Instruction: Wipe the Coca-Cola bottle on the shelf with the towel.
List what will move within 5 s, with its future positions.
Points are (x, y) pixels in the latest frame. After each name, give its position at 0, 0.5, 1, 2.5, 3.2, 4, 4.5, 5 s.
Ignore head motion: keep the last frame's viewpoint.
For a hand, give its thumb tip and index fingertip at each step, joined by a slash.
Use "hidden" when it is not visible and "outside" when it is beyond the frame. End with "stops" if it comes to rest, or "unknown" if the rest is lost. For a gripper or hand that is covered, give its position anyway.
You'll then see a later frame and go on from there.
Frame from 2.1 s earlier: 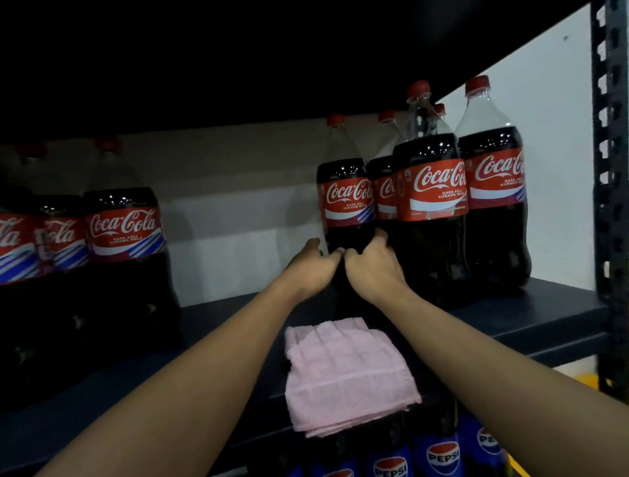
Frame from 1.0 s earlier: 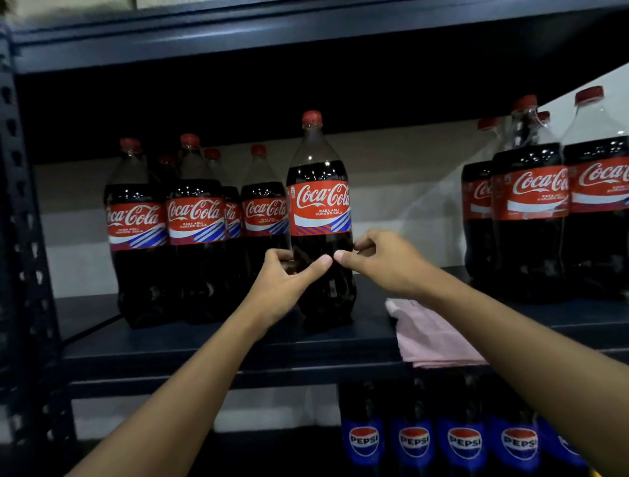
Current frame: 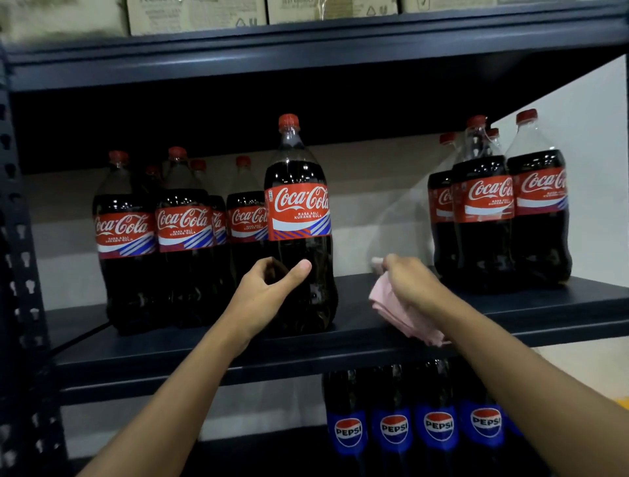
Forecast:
Coca-Cola bottle with blue-striped label: (300, 226) (298, 229) (309, 239) (309, 225) (301, 220) (299, 225) (300, 231) (297, 227)
pink towel: (403, 307) (308, 256) (294, 182) (302, 258) (306, 268) (303, 219) (294, 202) (299, 224)
left hand: (309, 263)/(294, 273) (279, 243)/(302, 261) (277, 220)/(309, 215) (277, 225)/(316, 222) (270, 220)/(309, 229) (267, 219)/(304, 219) (274, 222)/(308, 235) (269, 224)/(305, 225)
right hand: (385, 259)/(372, 278) (311, 242)/(317, 196) (272, 179)/(274, 141) (283, 256)/(285, 206) (279, 295)/(281, 257) (286, 230)/(282, 184) (282, 194)/(275, 157) (278, 234)/(277, 187)

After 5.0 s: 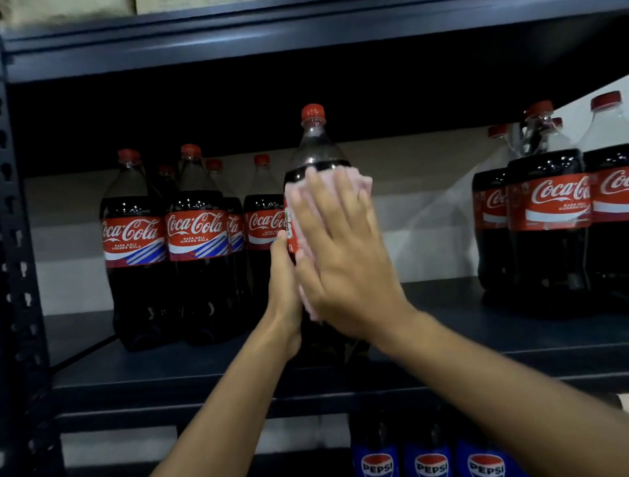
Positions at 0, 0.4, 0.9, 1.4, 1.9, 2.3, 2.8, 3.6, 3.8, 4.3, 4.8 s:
Coca-Cola bottle with blue-striped label: (322, 236) (324, 229) (330, 236) (323, 229) (325, 237) (324, 229) (326, 236) (329, 237) (334, 231) (383, 222) (389, 231)
pink towel: (327, 234) (323, 288) (323, 200) (317, 293) (305, 186) (323, 294) (309, 189) (330, 193) (367, 237) (531, 251) (550, 264)
left hand: (290, 233)/(332, 233) (301, 234)/(339, 244) (290, 226)/(336, 232) (291, 235)/(336, 247) (289, 226)/(339, 240) (290, 232)/(339, 245) (282, 226)/(337, 242) (318, 231)/(351, 231) (312, 220)/(359, 220) (380, 233)/(411, 233) (374, 197)/(425, 228)
right hand: (301, 246)/(301, 190) (306, 282)/(298, 240) (310, 201)/(308, 143) (307, 293)/(295, 244) (303, 178)/(293, 128) (309, 313)/(296, 260) (307, 180)/(298, 134) (325, 168)/(341, 123) (356, 198)/(362, 167) (410, 232)/(409, 215) (439, 226)/(434, 224)

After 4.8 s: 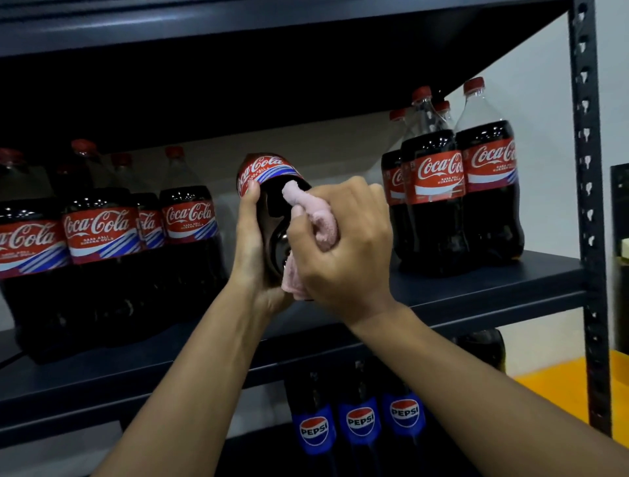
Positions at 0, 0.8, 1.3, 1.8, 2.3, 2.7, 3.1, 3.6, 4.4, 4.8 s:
Coca-Cola bottle with blue-striped label: (278, 214) (241, 229) (241, 224) (210, 232) (184, 244) (181, 243) (175, 245) (173, 239) stops
pink towel: (311, 231) (371, 330) (367, 304) stops
Coca-Cola bottle with red and white label: (434, 183) (434, 183) (434, 183) (434, 183) (434, 183) (434, 183) (434, 183) (434, 183) (415, 189) (354, 201)
left hand: (265, 184)/(315, 209) (248, 213)/(255, 228) (252, 232)/(244, 231) (218, 275)/(197, 273) (182, 293)/(163, 281) (183, 293)/(162, 281) (178, 295)/(159, 281) (309, 229)/(302, 226) (423, 217)/(405, 219) (360, 226)/(347, 224)
right hand: (303, 207)/(307, 205) (327, 292)/(335, 300) (280, 287)/(283, 265) (222, 279)/(232, 266) (192, 281)/(210, 269) (189, 282)/(208, 272) (182, 284)/(206, 277) (322, 229)/(324, 213) (425, 226)/(449, 208) (371, 234)/(376, 234)

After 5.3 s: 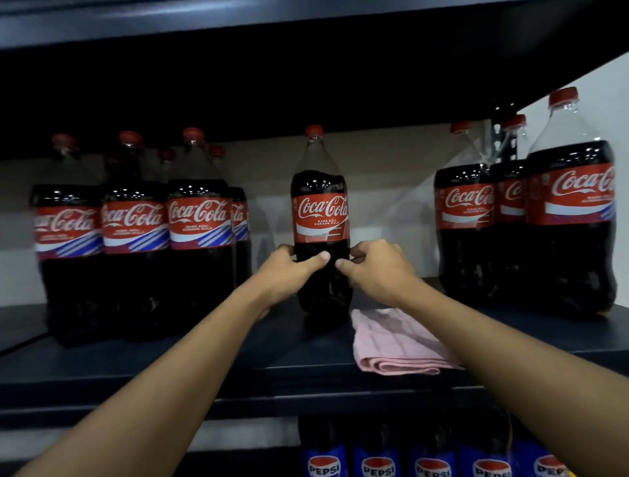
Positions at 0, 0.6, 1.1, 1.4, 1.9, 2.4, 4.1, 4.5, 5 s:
pink towel: (403, 342) (403, 342) (391, 352) (389, 351) (276, 249) (275, 127) (289, 305) (281, 156) (288, 263)
Coca-Cola bottle with red and white label: (321, 228) (281, 230) (282, 230) (281, 232) (287, 234) (291, 244) (300, 228) (305, 229) (295, 220)
left hand: (332, 250)/(309, 249) (286, 272)/(267, 261) (285, 269)/(271, 265) (251, 232)/(276, 240) (252, 233)/(300, 233) (250, 229)/(302, 230) (247, 237)/(304, 248) (250, 217)/(308, 239) (252, 211)/(305, 220)
right hand: (337, 258)/(347, 265) (320, 293)/(327, 286) (350, 321)/(360, 352) (361, 299)/(366, 329) (272, 226)/(294, 167) (238, 139)/(245, 91) (267, 325)/(268, 274) (271, 130)/(271, 96) (274, 269)/(274, 218)

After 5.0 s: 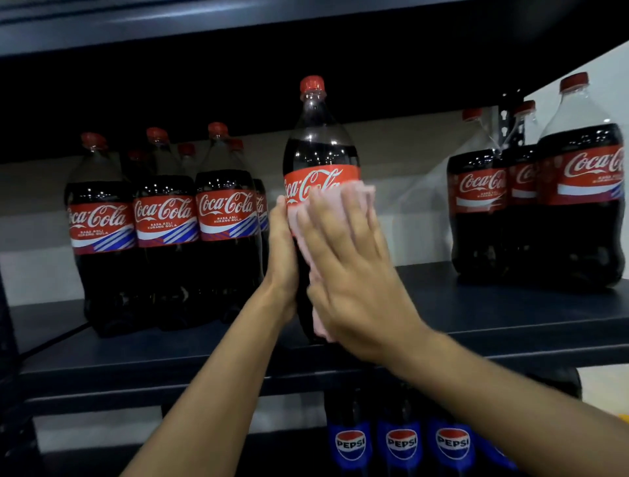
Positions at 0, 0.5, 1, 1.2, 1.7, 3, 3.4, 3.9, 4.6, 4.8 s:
pink towel: (332, 246) (315, 170) (320, 240) (319, 271) (304, 161) (315, 249) (309, 210) (309, 210) (295, 149) (304, 198)
Coca-Cola bottle with red and white label: (323, 208) (325, 217) (318, 216) (318, 216) (326, 219) (313, 214) stops
left hand: (286, 201)/(335, 208) (275, 201)/(334, 222) (280, 207)/(332, 210) (283, 207)/(334, 225) (286, 207)/(339, 222) (276, 211)/(322, 215) (284, 206)/(325, 219) (271, 210)/(313, 207) (272, 205)/(325, 219) (279, 214)/(306, 206)
right hand: (318, 252)/(312, 206) (313, 161)/(301, 110) (305, 253)/(302, 199) (306, 299)/(293, 251) (307, 150)/(291, 109) (306, 262)/(300, 208) (301, 203)/(293, 157) (300, 220)/(295, 161) (297, 136)/(284, 95) (271, 225)/(274, 190)

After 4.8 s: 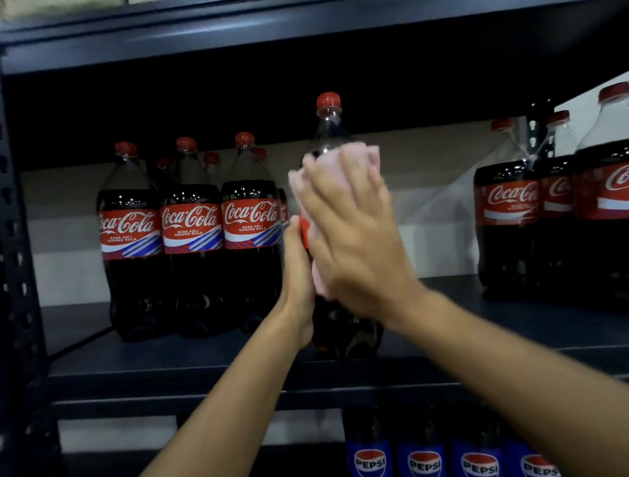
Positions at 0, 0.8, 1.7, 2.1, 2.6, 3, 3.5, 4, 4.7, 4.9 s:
pink towel: (334, 208) (330, 159) (494, 215) (527, 216) (518, 255) (525, 356) (534, 343) stops
Coca-Cola bottle with red and white label: (339, 228) (338, 230) (436, 211) (451, 210) (419, 226) (405, 220) (412, 220) (374, 227) (323, 231) (319, 229)
left hand: (305, 224)/(331, 216) (326, 217)/(344, 222) (428, 181)/(482, 214) (448, 177)/(500, 219) (433, 201)/(429, 226) (437, 212)/(403, 232) (449, 235)/(383, 235) (378, 278)/(347, 274) (336, 288)/(315, 277) (337, 284)/(316, 279)
right hand: (298, 235)/(300, 199) (336, 137)/(333, 102) (485, 177)/(474, 185) (520, 202)/(508, 181) (515, 229)/(499, 242) (478, 320)/(469, 329) (442, 279)/(432, 258) (387, 275)/(390, 265) (334, 266)/(343, 268) (330, 265)/(339, 268)

